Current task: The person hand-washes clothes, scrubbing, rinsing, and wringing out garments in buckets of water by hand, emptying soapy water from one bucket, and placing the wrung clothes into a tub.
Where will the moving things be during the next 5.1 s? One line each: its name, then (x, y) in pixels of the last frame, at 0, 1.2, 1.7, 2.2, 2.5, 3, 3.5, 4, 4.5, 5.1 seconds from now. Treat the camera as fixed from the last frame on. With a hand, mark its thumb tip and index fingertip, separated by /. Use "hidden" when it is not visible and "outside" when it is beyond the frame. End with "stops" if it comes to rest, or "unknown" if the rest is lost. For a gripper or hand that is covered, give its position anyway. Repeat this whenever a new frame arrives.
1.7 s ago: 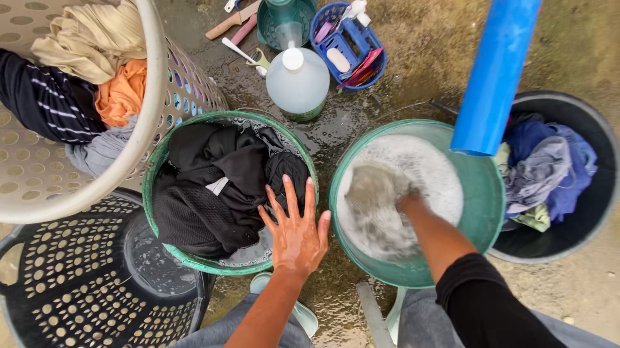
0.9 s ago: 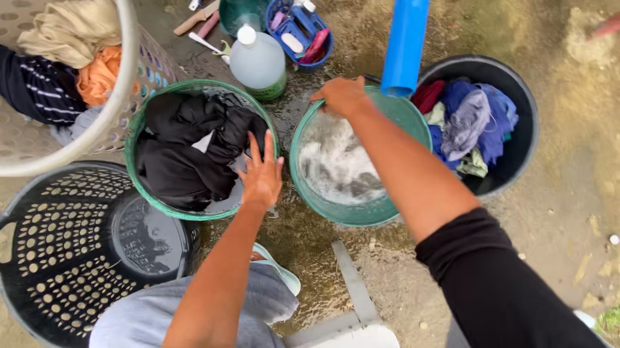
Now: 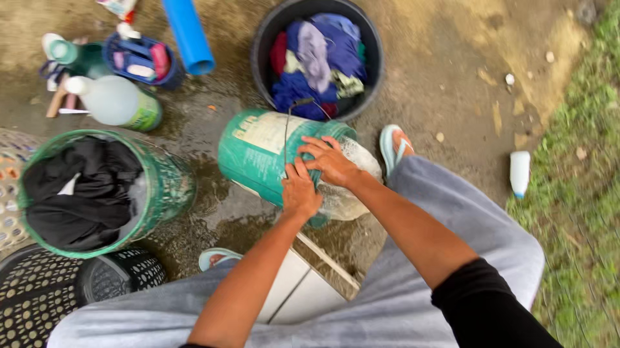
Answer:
green bucket with white label: (289, 164) (277, 157) (396, 100) (482, 77) (478, 87) stops
worn green bucket: (102, 193) (102, 193) (102, 193) (102, 193) (102, 193) (139, 202) (150, 199) (232, 176) (212, 186) (212, 186)
black garment with white stripe: (70, 208) (70, 208) (70, 208) (70, 208) (70, 208) (70, 208) (70, 208) (70, 208) (195, 191) (238, 187)
left hand: (320, 192)/(299, 154) (347, 200)/(338, 172) (432, 165)/(402, 134) (387, 154)/(389, 118) (339, 149)/(333, 115) (144, 253)/(134, 245) (171, 249)/(146, 264) (224, 221)/(209, 225) (232, 201)/(217, 190) (262, 203)/(255, 185)
right hand: (328, 176)/(303, 170) (350, 146)/(326, 157) (415, 119)/(412, 111) (449, 119)/(450, 105) (379, 107)/(381, 76) (204, 177)/(216, 162) (204, 204)/(209, 196) (280, 196)/(282, 195) (243, 187)/(236, 170) (235, 191)/(224, 174)

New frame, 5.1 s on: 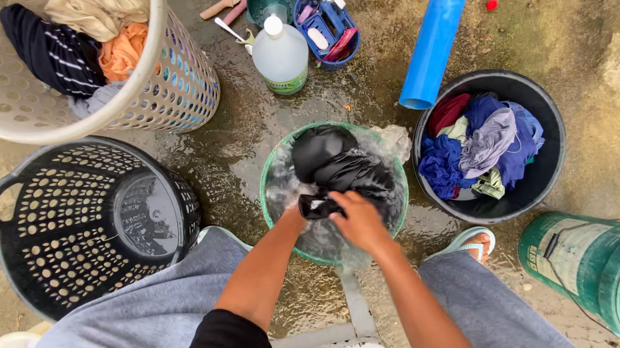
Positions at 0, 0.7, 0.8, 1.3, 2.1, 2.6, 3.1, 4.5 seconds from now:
black garment with white stripe: (325, 201) (384, 275) (425, 318) (372, 303) (522, 177) (491, 179) stops
large black garment: (351, 166) (351, 166) (351, 166) (351, 166) (351, 166) (351, 166) (367, 209) (349, 208)
left hand: (315, 212)/(319, 191) (346, 218)/(338, 184) (345, 219)/(327, 186) (295, 227)/(330, 182) (351, 178)/(353, 166) (342, 215)/(336, 202) (357, 259)/(357, 239) (316, 210)/(317, 182)
right hand: (332, 215)/(332, 189) (421, 259)/(405, 245) (496, 272)/(468, 257) (436, 195)/(392, 182) (551, 167)/(508, 139) (389, 225)/(377, 206) (436, 191)/(385, 180) (384, 215)/(360, 207)

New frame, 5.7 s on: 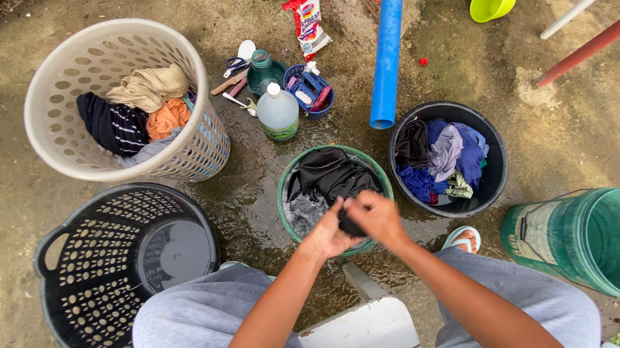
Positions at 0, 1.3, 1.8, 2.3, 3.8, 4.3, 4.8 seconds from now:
large black garment: (341, 193) (353, 174) (350, 164) (325, 192) (326, 188) (326, 191) (361, 186)
left hand: (338, 193)/(361, 202) (366, 206)/(331, 156) (302, 163)/(303, 144) (309, 224)/(303, 192) (325, 202)/(321, 188) (302, 211)/(300, 200) (303, 139)/(319, 156)
right hand: (348, 205)/(356, 214) (386, 146)/(381, 158) (427, 133)/(424, 140) (330, 239)/(333, 240) (336, 227)/(343, 204) (371, 203)/(374, 201) (462, 149)/(482, 140)

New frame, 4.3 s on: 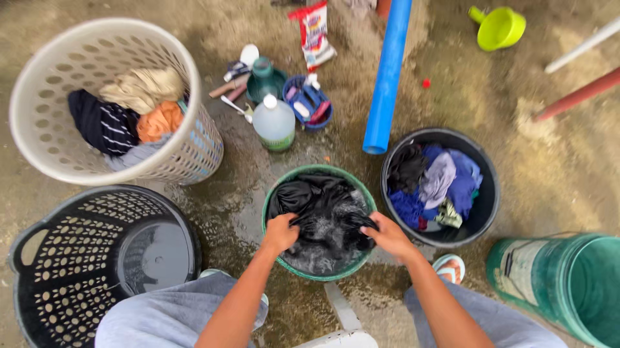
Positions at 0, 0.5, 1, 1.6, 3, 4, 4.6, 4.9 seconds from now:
large black garment: (320, 208) outside (330, 265) (538, 274) (360, 256) (324, 227) (364, 271) (373, 260)
left hand: (293, 225)/(293, 213) (279, 187)/(295, 205) (342, 256)/(333, 218) (343, 219)/(314, 186) outside/(487, 343) (343, 244)/(369, 282) (277, 204)/(316, 181) (311, 144)/(321, 147)
right hand: (363, 225)/(367, 223) (445, 212)/(467, 204) (336, 252)/(348, 229) outside (361, 205)/(321, 196) (331, 168)/(297, 161) (349, 221)/(312, 236) (347, 230)/(331, 239)

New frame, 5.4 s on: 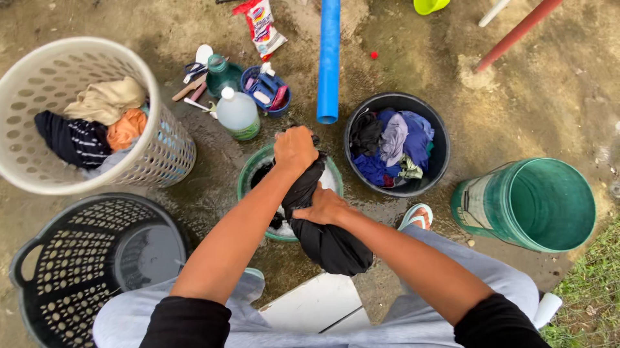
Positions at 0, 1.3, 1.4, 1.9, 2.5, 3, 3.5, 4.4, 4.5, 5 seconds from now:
large black garment: (318, 213) (393, 151) stops
small black garment: hidden (274, 195) (273, 200) (296, 189) (307, 192) (319, 177) (283, 181) (322, 185) (351, 165) (413, 175)
left hand: (310, 145)/(310, 132) (283, 231)/(285, 229) (284, 212)/(276, 214) (241, 173)/(219, 177) (303, 222)/(268, 177) (323, 188)/(307, 153) (247, 170)/(268, 171) (287, 192)/(303, 193) (297, 196)/(303, 187) (294, 202)/(296, 195)
right hand: (293, 212)/(323, 177) (310, 217)/(316, 217) (313, 213)/(323, 213) (322, 192)/(326, 177) (338, 193)/(326, 178) (356, 182)/(321, 186) (324, 142)/(312, 148) (358, 176)/(338, 170) (387, 159)/(369, 148) (389, 191)/(384, 188)

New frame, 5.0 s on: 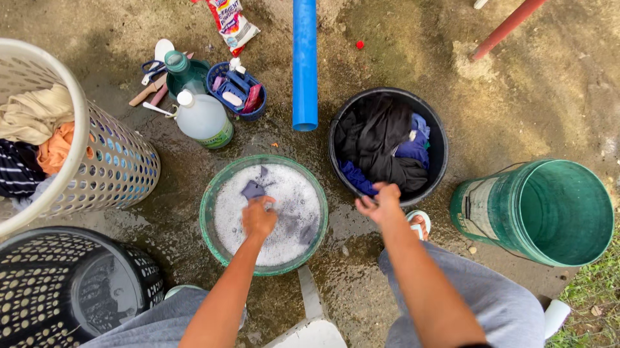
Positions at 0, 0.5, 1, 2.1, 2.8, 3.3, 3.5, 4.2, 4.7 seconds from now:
light grey garment: (295, 227) (287, 219) (258, 216) (295, 195) (256, 221) (301, 214) (372, 165) (375, 182) (375, 182)
blue-grey garment: (254, 189) (254, 189) (254, 189) (254, 189) (254, 189) (254, 189) (254, 189) (270, 229) (220, 222)
left hand: (276, 208)/(278, 199) (289, 223)/(291, 225) (213, 201)/(211, 203) (297, 210)/(285, 167) (272, 179)/(290, 207) (286, 190)/(300, 193) (308, 171)/(309, 152) (276, 207)/(278, 214) (229, 217)/(241, 217)
right hand: (379, 189)/(374, 185) (313, 209)/(299, 195) (298, 195)/(294, 194) (332, 181)/(312, 186) (235, 276)/(233, 273) (327, 199)/(326, 201) (415, 143)/(396, 146) (301, 246)/(298, 208) (250, 207)/(248, 186)

